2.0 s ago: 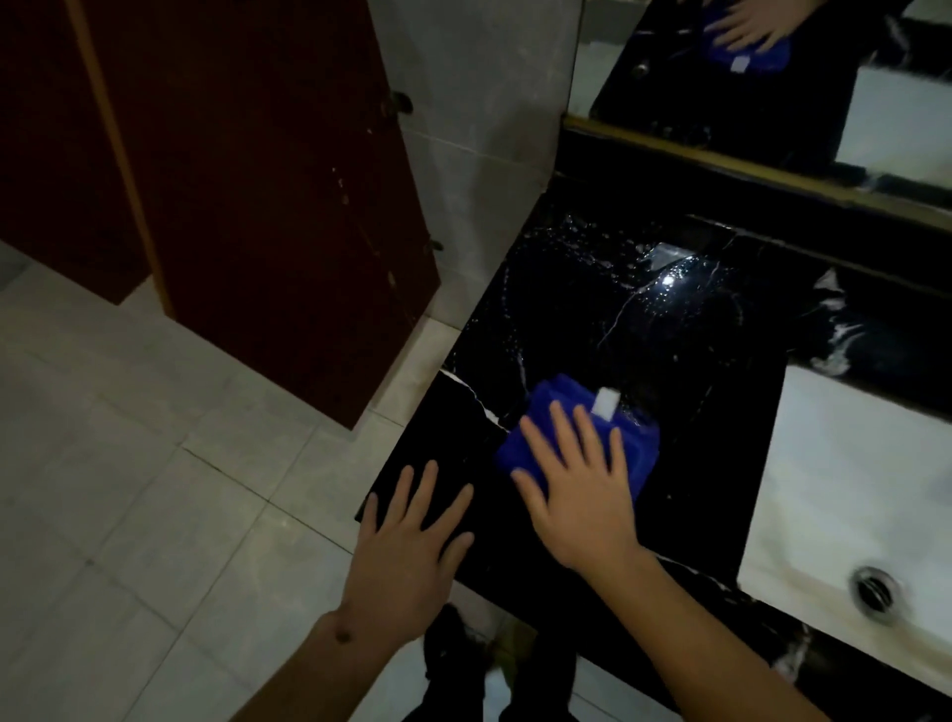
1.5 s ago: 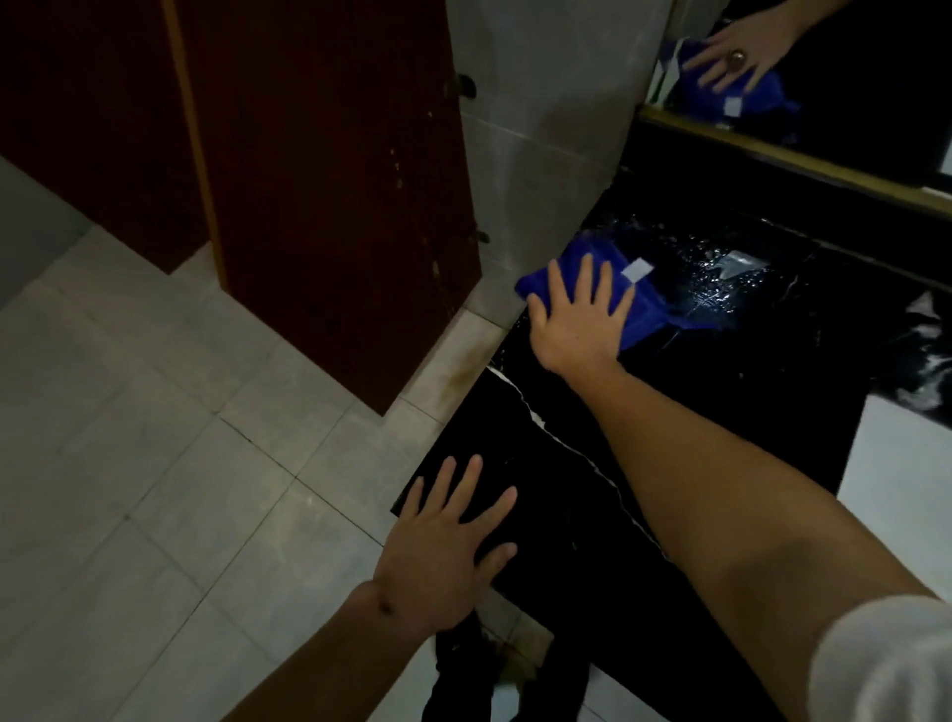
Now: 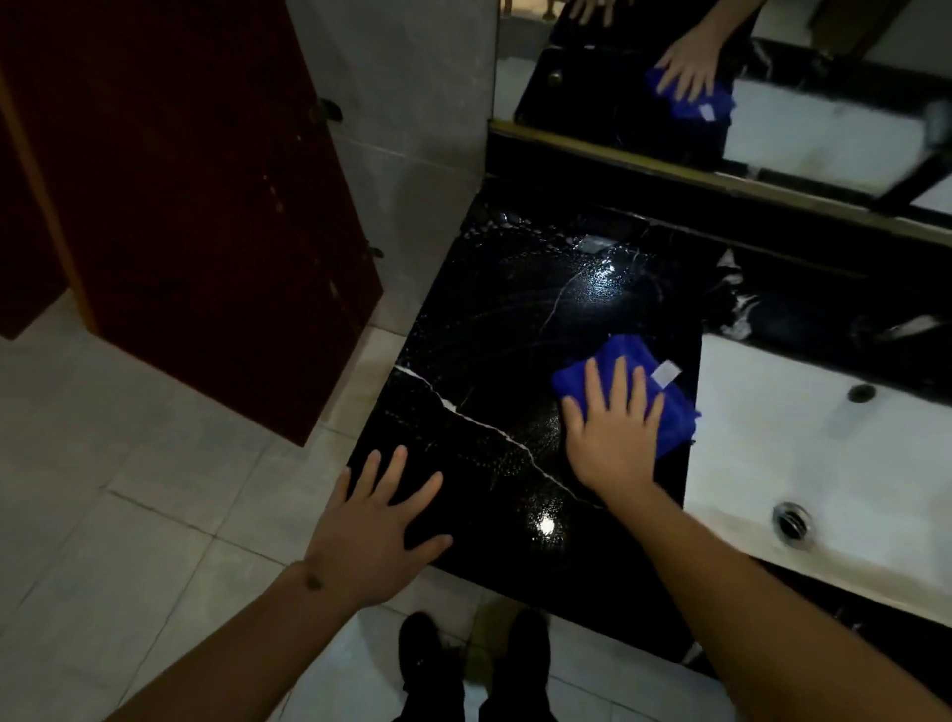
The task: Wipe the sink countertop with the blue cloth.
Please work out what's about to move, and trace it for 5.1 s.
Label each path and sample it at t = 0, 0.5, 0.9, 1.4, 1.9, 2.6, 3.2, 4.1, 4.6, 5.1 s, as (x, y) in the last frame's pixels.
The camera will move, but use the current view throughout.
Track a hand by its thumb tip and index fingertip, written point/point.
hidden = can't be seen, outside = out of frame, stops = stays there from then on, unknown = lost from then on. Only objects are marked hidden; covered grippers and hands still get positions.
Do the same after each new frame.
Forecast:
blue cloth: (626, 399) (581, 398) (669, 280) (485, 227) (657, 290) (502, 244) (438, 444) (490, 296) (610, 269) (553, 500)
left hand: (451, 536)/(443, 466) (445, 512)/(447, 459) (478, 473)/(471, 422) (476, 470)/(475, 409) (484, 460)/(474, 405) (493, 466)/(479, 417) (374, 553)/(359, 511) (469, 504)/(464, 458) (476, 503)/(465, 471) (463, 498)/(455, 461)
right hand: (569, 403)/(593, 371) (529, 407)/(542, 368) (617, 262)/(651, 249) (436, 233)/(443, 211) (608, 291)/(638, 269) (457, 253)/(463, 225) (388, 477)/(395, 421) (453, 317)/(448, 283) (567, 279)/(576, 249) (508, 539)/(504, 482)

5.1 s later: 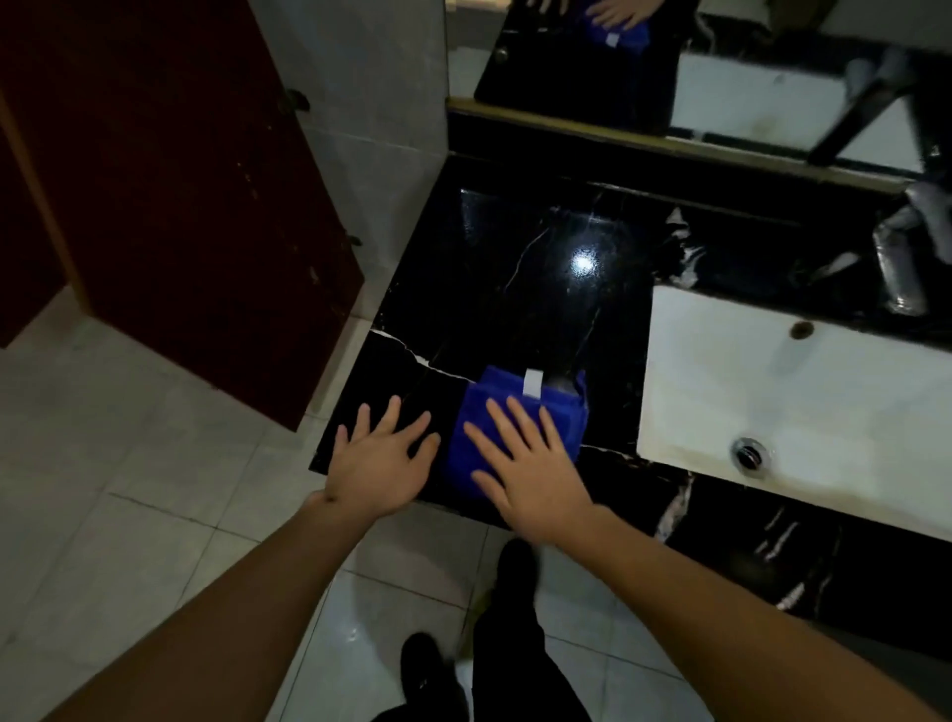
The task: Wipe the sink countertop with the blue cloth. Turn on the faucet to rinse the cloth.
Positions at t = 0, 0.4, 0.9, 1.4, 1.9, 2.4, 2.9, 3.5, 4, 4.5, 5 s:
blue cloth: (518, 435) (528, 435) (560, 272) (620, 228) (602, 351) (585, 481) (578, 483) (394, 417) (666, 539) (830, 568) (873, 577)
left hand: (435, 436)/(428, 409) (467, 428)/(458, 392) (516, 408)/(502, 364) (514, 412)/(504, 363) (512, 415)/(501, 381) (477, 503)/(470, 456) (477, 502)/(468, 455) (349, 493)/(342, 462) (563, 602)/(557, 532) (804, 588)/(779, 527) (774, 564)/(766, 511)
right hand: (478, 471)/(474, 424) (485, 468)/(479, 421) (527, 291)/(524, 259) (588, 240)/(589, 214) (574, 374)/(581, 336) (528, 497)/(544, 453) (508, 497)/(539, 451) (339, 486)/(353, 403) (608, 622)/(623, 522) (807, 599)/(783, 530) (870, 623)/(831, 556)

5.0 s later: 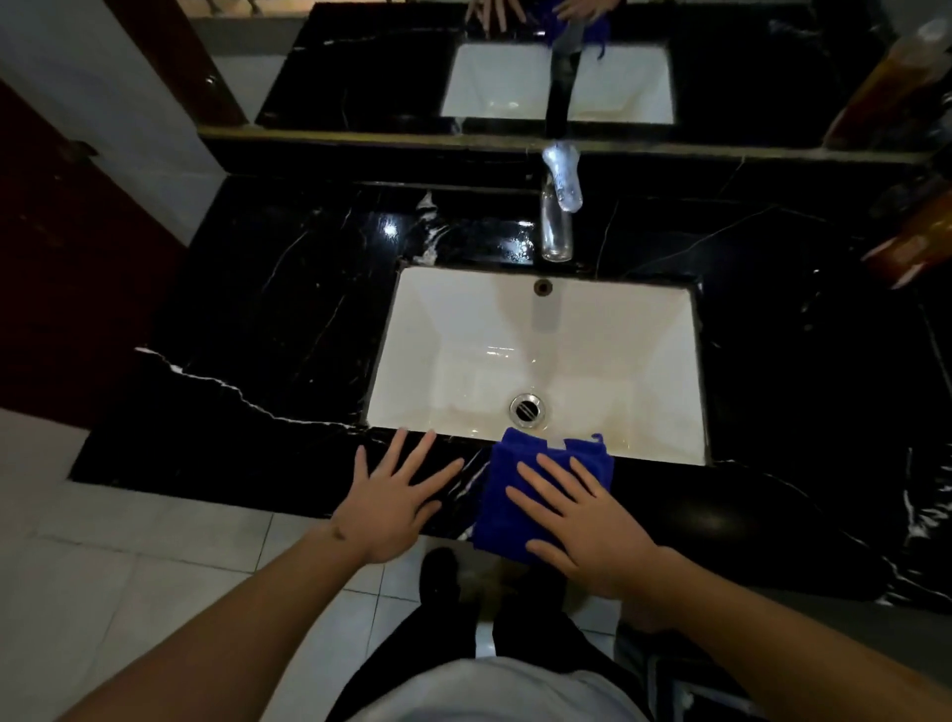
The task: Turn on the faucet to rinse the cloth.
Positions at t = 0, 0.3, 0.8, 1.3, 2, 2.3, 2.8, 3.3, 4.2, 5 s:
blue cloth: (544, 499) (545, 505) (545, 505) (545, 505) (545, 505) (545, 505) (545, 499) (562, 376) (538, 337) (540, 332)
left hand: (440, 499)/(457, 455) (443, 509)/(446, 468) (453, 496)/(461, 444) (451, 496)/(447, 458) (452, 495)/(439, 456) (452, 493)/(440, 456) (459, 501)/(445, 456) (518, 336)/(493, 325) (515, 315)/(496, 270) (518, 314)/(521, 275)
right hand: (528, 538)/(511, 486) (547, 412)/(539, 363) (562, 243)/(552, 172) (567, 243)/(558, 165) (573, 202)/(555, 164) (564, 286)/(575, 230) (521, 571)/(517, 490) (590, 337)/(581, 327) (562, 316)/(587, 271) (567, 309)/(576, 276)

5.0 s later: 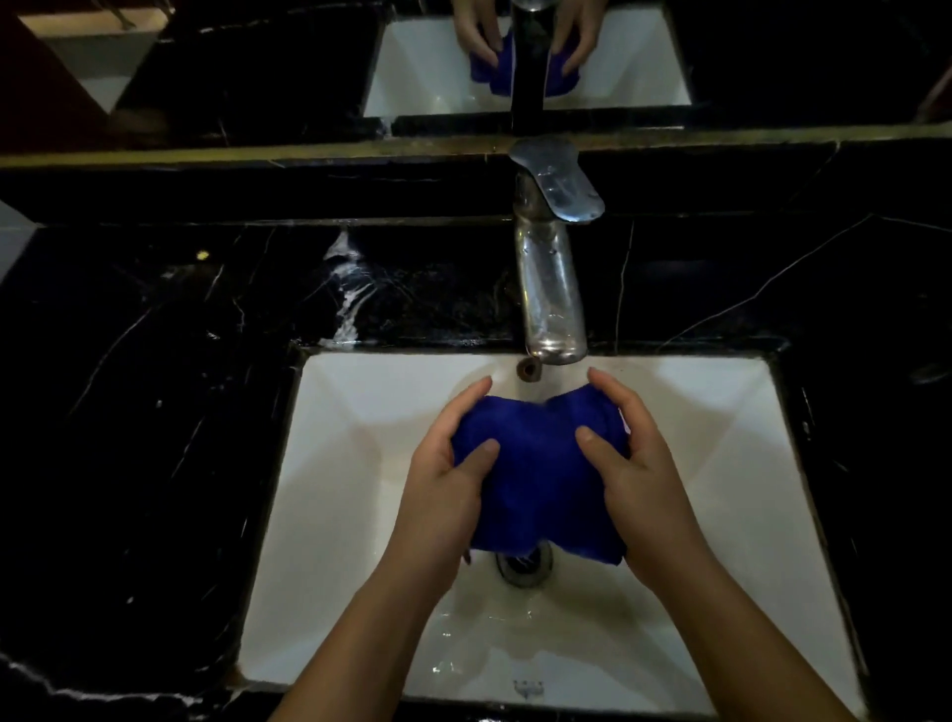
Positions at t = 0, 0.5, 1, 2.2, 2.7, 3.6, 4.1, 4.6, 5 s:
blue cloth: (538, 473) (536, 431) (530, 448) (543, 444) (524, 460) (534, 447) (542, 457) (533, 447) (512, 455)
left hand: (495, 440)/(494, 373) (486, 402)/(485, 357) (503, 407)/(489, 354) (514, 371)/(536, 399) (524, 398)/(523, 416) (553, 393)/(498, 354) (506, 417)/(515, 374) (495, 383)/(516, 383) (508, 387)/(519, 402)
right hand: (581, 424)/(590, 365) (573, 401)/(615, 329) (565, 391)/(554, 353) (549, 381)/(533, 400) (530, 399)/(530, 409) (547, 429)/(565, 362) (572, 409)/(581, 408) (560, 395)/(555, 380) (534, 390)/(526, 397)

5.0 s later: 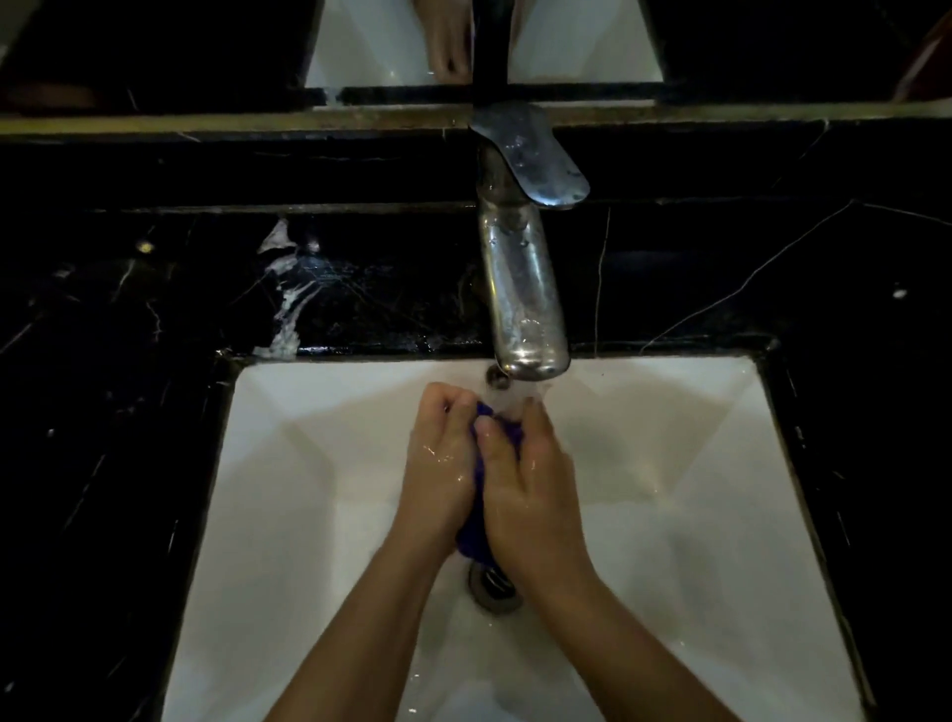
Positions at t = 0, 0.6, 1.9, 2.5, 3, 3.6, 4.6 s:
blue cloth: (483, 476) (495, 447) (513, 482) (485, 479) (510, 482) (489, 495) (478, 475)
left hand: (477, 398)/(489, 415) (425, 395)/(445, 376) (477, 402)/(487, 433) (506, 422)/(485, 394) (463, 402)/(446, 346) (482, 414)/(501, 436) (466, 395)/(493, 425)
right hand: (506, 402)/(498, 410) (556, 384)/(545, 368) (505, 396)/(495, 404) (497, 431)/(497, 366) (545, 427)/(565, 378) (479, 389)/(471, 410) (488, 396)/(471, 413)

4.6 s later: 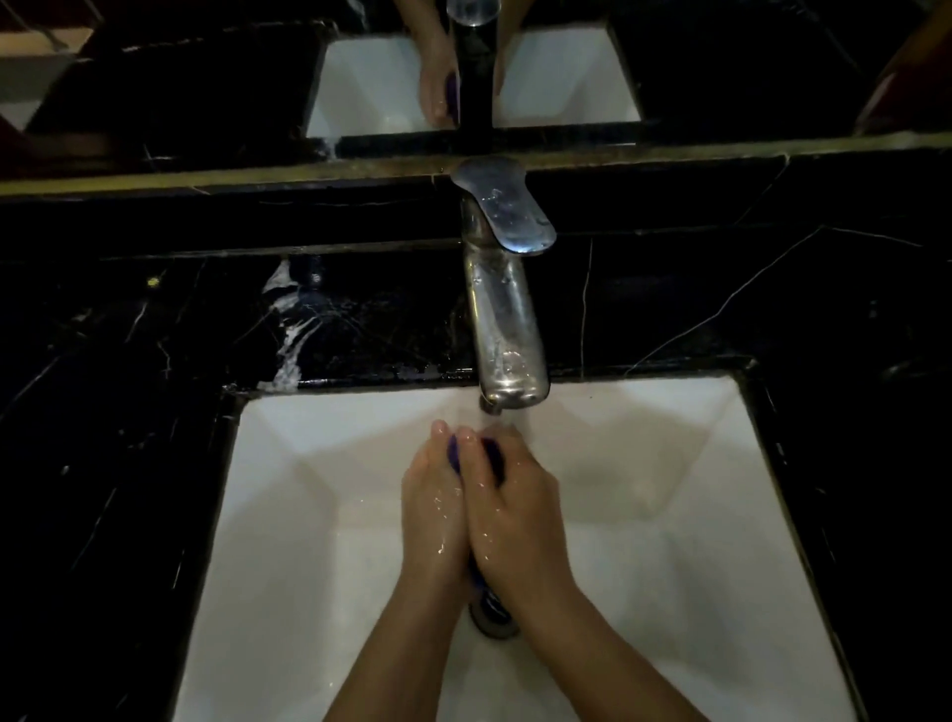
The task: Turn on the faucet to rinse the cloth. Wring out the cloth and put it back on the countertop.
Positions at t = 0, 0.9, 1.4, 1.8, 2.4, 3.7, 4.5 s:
blue cloth: (473, 499) (523, 503) (499, 491) (506, 518) (489, 491) (491, 471) (521, 539)
chrome faucet lever: (507, 204) (507, 204) (507, 204) (507, 204) (507, 204) (503, 223) (504, 217)
left hand: (460, 421)/(486, 450) (488, 407)/(518, 438) (499, 415)/(500, 428) (504, 468)/(476, 419) (481, 483)/(465, 403) (435, 410)/(452, 366) (478, 425)/(469, 369)
right hand: (480, 422)/(465, 439) (506, 419)/(487, 446) (506, 413)/(489, 430) (544, 435)/(529, 446) (510, 432)/(514, 402) (581, 402)/(520, 310) (493, 470)/(520, 430)

